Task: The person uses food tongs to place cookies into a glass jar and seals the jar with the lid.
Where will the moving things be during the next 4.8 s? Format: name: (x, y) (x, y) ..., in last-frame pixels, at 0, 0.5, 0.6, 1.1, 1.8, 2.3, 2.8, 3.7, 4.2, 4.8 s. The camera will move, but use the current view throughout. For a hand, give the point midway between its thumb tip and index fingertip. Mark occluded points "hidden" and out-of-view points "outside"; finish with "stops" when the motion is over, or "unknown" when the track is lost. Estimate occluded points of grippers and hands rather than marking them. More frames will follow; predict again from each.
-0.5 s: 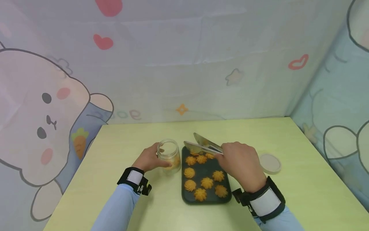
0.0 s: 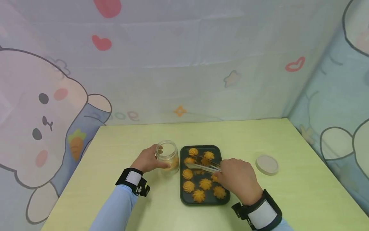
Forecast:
round swirled cookie: (187, 174) (187, 174) (187, 174) (189, 173) (195, 175) (195, 172) (194, 174) (195, 174) (197, 173) (198, 172)

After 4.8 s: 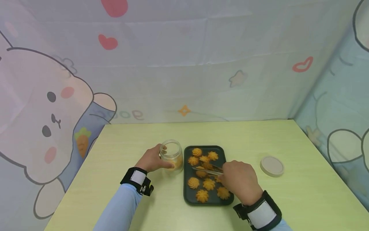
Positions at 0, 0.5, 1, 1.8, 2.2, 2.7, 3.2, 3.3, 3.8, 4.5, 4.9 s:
metal food tongs: (209, 169) (213, 165) (211, 155) (185, 142) (185, 141) (199, 142) (207, 155) (207, 158) (206, 178) (203, 182) (203, 182)
round swirled cookie: (202, 172) (203, 168) (199, 153) (173, 141) (172, 157) stops
right hand: (226, 175) (230, 172) (229, 163) (206, 149) (206, 150) (219, 152) (225, 165) (226, 168) (224, 182) (221, 185) (221, 185)

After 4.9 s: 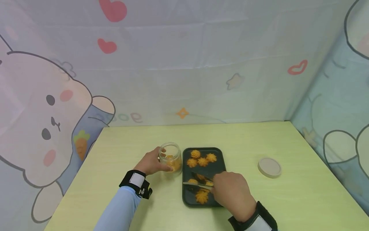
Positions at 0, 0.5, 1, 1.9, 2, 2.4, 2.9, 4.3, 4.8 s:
metal food tongs: (201, 183) (201, 178) (204, 175) (208, 165) (208, 162) (202, 151) (188, 145) (205, 152) (204, 160)
round swirled cookie: (193, 183) (192, 178) (194, 175) (194, 163) (195, 161) (190, 151) (177, 143) (171, 161) (171, 161)
right hand: (218, 186) (218, 183) (220, 180) (225, 172) (225, 170) (222, 160) (210, 153) (223, 161) (221, 168)

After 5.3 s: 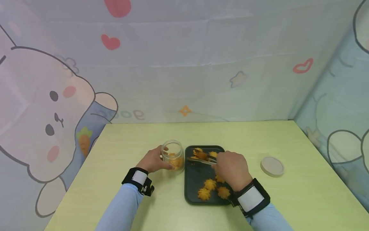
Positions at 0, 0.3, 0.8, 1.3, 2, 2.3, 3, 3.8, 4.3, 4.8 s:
metal food tongs: (205, 159) (204, 159) (203, 159) (204, 165) (204, 164) (205, 164) (210, 158) (211, 146) (197, 138) (188, 142)
star-shaped cookie: (194, 160) (194, 160) (194, 160) (193, 164) (194, 163) (195, 163) (200, 157) (199, 146) (185, 136) (174, 159)
right hand: (220, 167) (218, 165) (218, 165) (220, 169) (219, 169) (220, 170) (226, 166) (228, 155) (218, 149) (210, 152)

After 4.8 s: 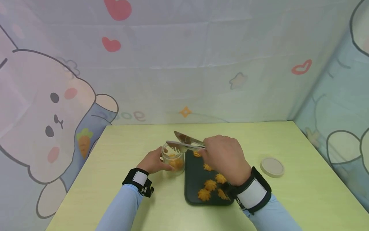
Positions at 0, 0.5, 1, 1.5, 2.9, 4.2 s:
metal food tongs: (188, 142) (204, 145) (217, 160) (221, 167) (218, 167) (218, 163)
right hand: (210, 152) (223, 155) (233, 167) (236, 173) (234, 174) (234, 170)

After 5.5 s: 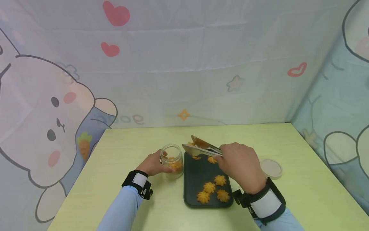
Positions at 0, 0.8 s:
metal food tongs: (204, 148) (184, 145)
star-shaped cookie: (193, 146) (172, 159)
right hand: (222, 157) (204, 155)

